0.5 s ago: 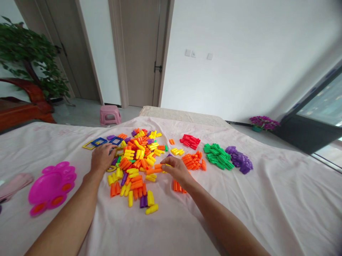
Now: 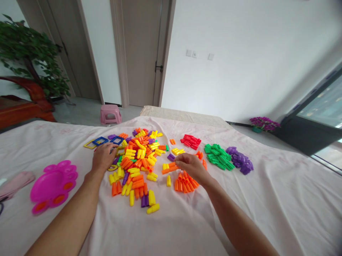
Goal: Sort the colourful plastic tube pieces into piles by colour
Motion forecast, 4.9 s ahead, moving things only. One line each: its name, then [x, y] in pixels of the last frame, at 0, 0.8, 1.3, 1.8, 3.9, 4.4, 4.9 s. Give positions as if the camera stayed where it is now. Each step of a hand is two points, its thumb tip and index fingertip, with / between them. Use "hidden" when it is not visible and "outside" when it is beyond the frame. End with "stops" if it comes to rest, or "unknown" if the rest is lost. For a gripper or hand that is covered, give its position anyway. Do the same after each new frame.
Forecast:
orange joined tube piece: [170, 169] [192, 199] stops
yellow tube piece: [166, 166] [165, 170] [176, 150] [176, 152] [205, 138] stops
small bunch of yellow tubes: [178, 151] [178, 151] [178, 151] [181, 152] [207, 138] stops
right hand: [175, 164]/[175, 164] [168, 172]/[161, 169] [177, 152]/[174, 148] [177, 152]/[178, 150] [205, 142]/[205, 137] [213, 132]/[213, 131] [164, 150]/[161, 148]

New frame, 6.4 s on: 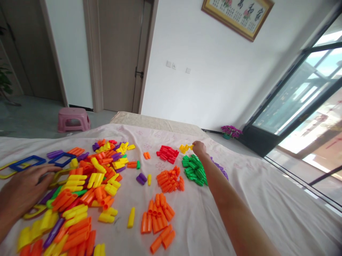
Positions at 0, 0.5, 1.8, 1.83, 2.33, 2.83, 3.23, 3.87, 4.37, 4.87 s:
yellow tube piece: [130, 147] [130, 147] [170, 138] [173, 139] [179, 147] [181, 147] hidden hidden hidden hidden
yellow tube piece: hidden hidden hidden hidden [124, 146] [124, 146] [124, 147] [180, 143] [182, 146] [182, 146]
right hand: [195, 148]/[192, 144] [194, 146]/[191, 142] [172, 139]/[170, 136] [174, 140]/[173, 138] [182, 148]/[181, 147] [153, 142]/[150, 140] [127, 148]/[124, 145] [182, 143]/[181, 143] [184, 144]/[183, 142] [129, 161]/[125, 156]

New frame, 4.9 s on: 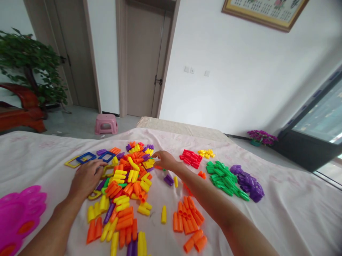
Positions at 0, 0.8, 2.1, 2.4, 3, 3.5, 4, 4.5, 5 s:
yellow tube piece: [150, 164] [205, 149] [205, 152] hidden hidden hidden hidden hidden hidden
yellow tube piece: [146, 181] [146, 181] [145, 182] [147, 184] [183, 152] [208, 150] [207, 152] hidden hidden
green tube piece: [164, 167] [164, 167] [164, 167] [164, 167] [164, 167] [164, 167] [164, 167] [167, 165] [224, 170]
right hand: [156, 163]/[152, 158] [208, 151]/[208, 149] [144, 193]/[144, 177] [144, 194]/[145, 183] [184, 155]/[183, 151] [211, 152]/[211, 150] [177, 156]/[174, 154] [168, 171]/[166, 163] [222, 176]/[222, 167]

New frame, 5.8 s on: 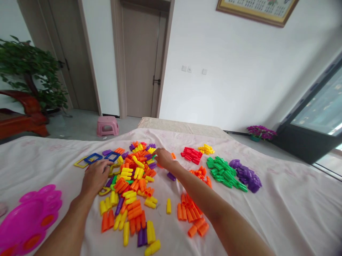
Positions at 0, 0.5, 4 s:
green tube piece: [155, 156] [177, 155] hidden
purple double tube piece: [172, 176] [172, 176] [233, 163]
right hand: [157, 158]/[153, 157] [177, 158]/[175, 157] [235, 166]/[231, 164]

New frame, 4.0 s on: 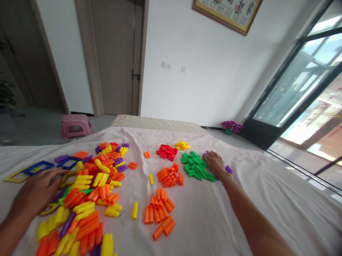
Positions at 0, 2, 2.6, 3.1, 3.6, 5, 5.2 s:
single yellow tube: [135, 210] [135, 210] [135, 210] [122, 200] hidden [132, 199] [132, 199]
heap of mixed-colour tubes: [88, 198] [88, 198] [92, 198] [94, 184] [94, 185] [98, 184] [98, 184]
orange tube piece: hidden hidden hidden hidden [108, 191] [158, 175] [160, 178]
left hand: [61, 176]/[69, 172] [63, 175]/[68, 173] [80, 232]/[79, 189] [112, 195]/[105, 174] [60, 181]/[64, 172] [64, 184]/[73, 178] [64, 184]/[72, 177]
right hand: [206, 158]/[203, 157] [221, 166]/[222, 171] [126, 250]/[127, 208] [116, 214]/[117, 196] [108, 198]/[109, 195] [161, 181]/[158, 182] [128, 195]/[121, 195]

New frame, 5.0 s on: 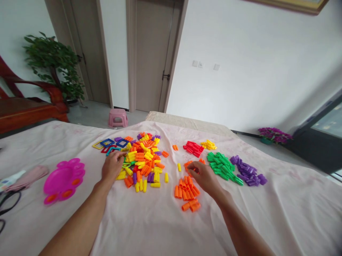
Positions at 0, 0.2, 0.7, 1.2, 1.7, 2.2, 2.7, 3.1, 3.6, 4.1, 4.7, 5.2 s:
orange tube piece: hidden [140, 156] [139, 156] [168, 155] [201, 164] [199, 165] hidden hidden hidden hidden hidden hidden
orange tube piece: hidden hidden hidden hidden hidden [154, 169] [151, 171] [153, 171] [157, 171] [170, 163] [185, 164] [181, 180]
right hand: [190, 170]/[187, 170] [165, 173]/[160, 172] [140, 158]/[137, 153] [169, 158]/[167, 152] [206, 165]/[201, 161] [158, 171]/[151, 167] [152, 172]/[149, 170] [158, 174]/[152, 167] [157, 173]/[157, 170] [173, 165]/[170, 163] [188, 166]/[185, 164] [189, 182]/[179, 180]

